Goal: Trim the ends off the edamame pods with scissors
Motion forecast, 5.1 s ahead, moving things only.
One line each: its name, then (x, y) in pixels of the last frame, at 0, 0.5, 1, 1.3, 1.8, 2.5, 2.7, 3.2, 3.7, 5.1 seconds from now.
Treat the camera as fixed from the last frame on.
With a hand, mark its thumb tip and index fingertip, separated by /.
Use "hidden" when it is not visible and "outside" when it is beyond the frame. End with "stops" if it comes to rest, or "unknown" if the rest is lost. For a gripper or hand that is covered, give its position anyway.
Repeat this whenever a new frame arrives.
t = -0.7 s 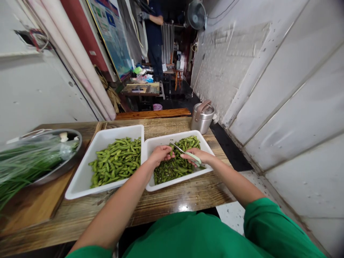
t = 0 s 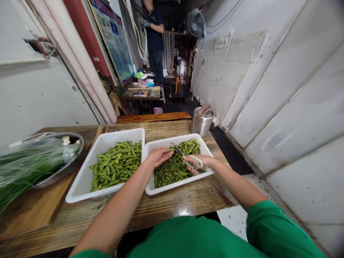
scissors with pale green handles: (186, 158) (186, 159) (187, 159) (189, 154) (190, 152) (187, 157) (187, 158) (186, 155) stops
handful of green edamame pods: (170, 150) (170, 151) (166, 148) (133, 140) hidden hidden hidden hidden hidden hidden
handful of green edamame pods: hidden hidden hidden hidden hidden (172, 149) (172, 152) (169, 150) (177, 158) (169, 152)
left hand: (170, 151)/(168, 150) (172, 152)/(170, 152) (172, 148)/(171, 148) (138, 143)/(134, 138) (181, 161)/(183, 160) (177, 153)/(176, 153) (177, 153)/(174, 154) (171, 147)/(167, 149) (183, 155)/(181, 155) (174, 148)/(171, 150)
right hand: (183, 157)/(185, 165) (183, 159)/(185, 166) (183, 160)/(188, 164) (184, 155)/(188, 159) (184, 154)/(190, 158) (183, 161)/(190, 163) (183, 163)/(191, 164) (183, 154)/(184, 162) (183, 156)/(185, 162) (183, 157)/(187, 162)

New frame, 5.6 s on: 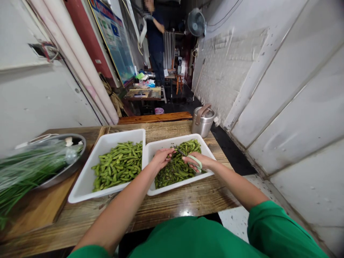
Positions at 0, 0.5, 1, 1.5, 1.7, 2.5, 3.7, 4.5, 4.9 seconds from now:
handful of green edamame pods: (170, 155) (172, 155) (171, 150) (171, 151) (172, 153) (171, 151) (174, 149) (173, 152) (173, 153)
right hand: (183, 158)/(187, 164) (184, 156)/(189, 159) (184, 156)/(191, 158) (184, 155)/(189, 160) (183, 159)/(190, 162) (184, 156)/(185, 162) (184, 158)/(190, 160) stops

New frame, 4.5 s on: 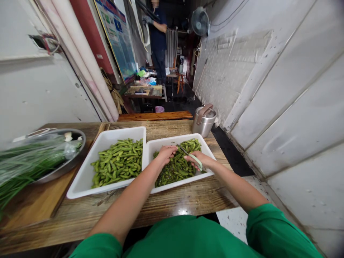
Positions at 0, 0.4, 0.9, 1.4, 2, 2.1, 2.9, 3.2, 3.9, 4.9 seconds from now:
handful of green edamame pods: (174, 151) (173, 152) (173, 152) (173, 153) (179, 156) (178, 152) (173, 150) (174, 152) (174, 152) (170, 152)
left hand: (180, 148)/(178, 149) (178, 148)/(177, 147) (178, 148)/(177, 149) (178, 149)/(178, 149) (187, 156)/(182, 159) (183, 148)/(181, 151) (178, 145)/(176, 149) (178, 147)/(176, 150) (180, 150)/(179, 149) (177, 146)/(175, 150)

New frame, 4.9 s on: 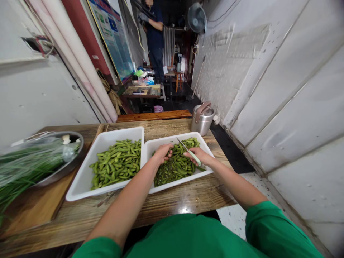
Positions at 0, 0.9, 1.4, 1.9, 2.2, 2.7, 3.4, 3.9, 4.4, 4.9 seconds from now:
handful of green edamame pods: (169, 152) (170, 149) (170, 149) (167, 151) (169, 150) (171, 149) (118, 139) hidden hidden hidden
left hand: (175, 146)/(173, 149) (174, 147)/(174, 148) (177, 149)/(174, 149) (173, 145)/(171, 146) (173, 147)/(173, 146) (177, 148)/(176, 146) (127, 139)/(124, 134) (178, 153)/(177, 154) (176, 149)/(175, 151) (176, 149)/(175, 151)

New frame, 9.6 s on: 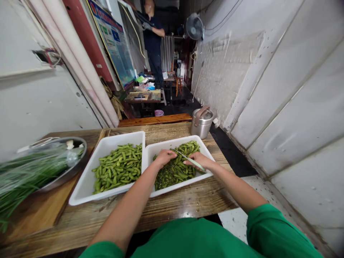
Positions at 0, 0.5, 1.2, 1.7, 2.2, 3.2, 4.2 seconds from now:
scissors with pale green handles: (188, 159) (187, 156) (187, 156) (188, 156) (190, 151) (187, 156) (188, 156)
left hand: (178, 155)/(177, 156) (175, 150)/(174, 150) (179, 151)/(176, 152) (173, 149)/(173, 148) (168, 148)/(168, 150) (179, 154)/(178, 153) (175, 150)/(174, 149)
right hand: (184, 164)/(193, 165) (184, 156)/(187, 163) (184, 155)/(185, 163) (183, 158)/(189, 162) (185, 154)/(190, 157) (183, 160)/(189, 163) (183, 158)/(188, 163)

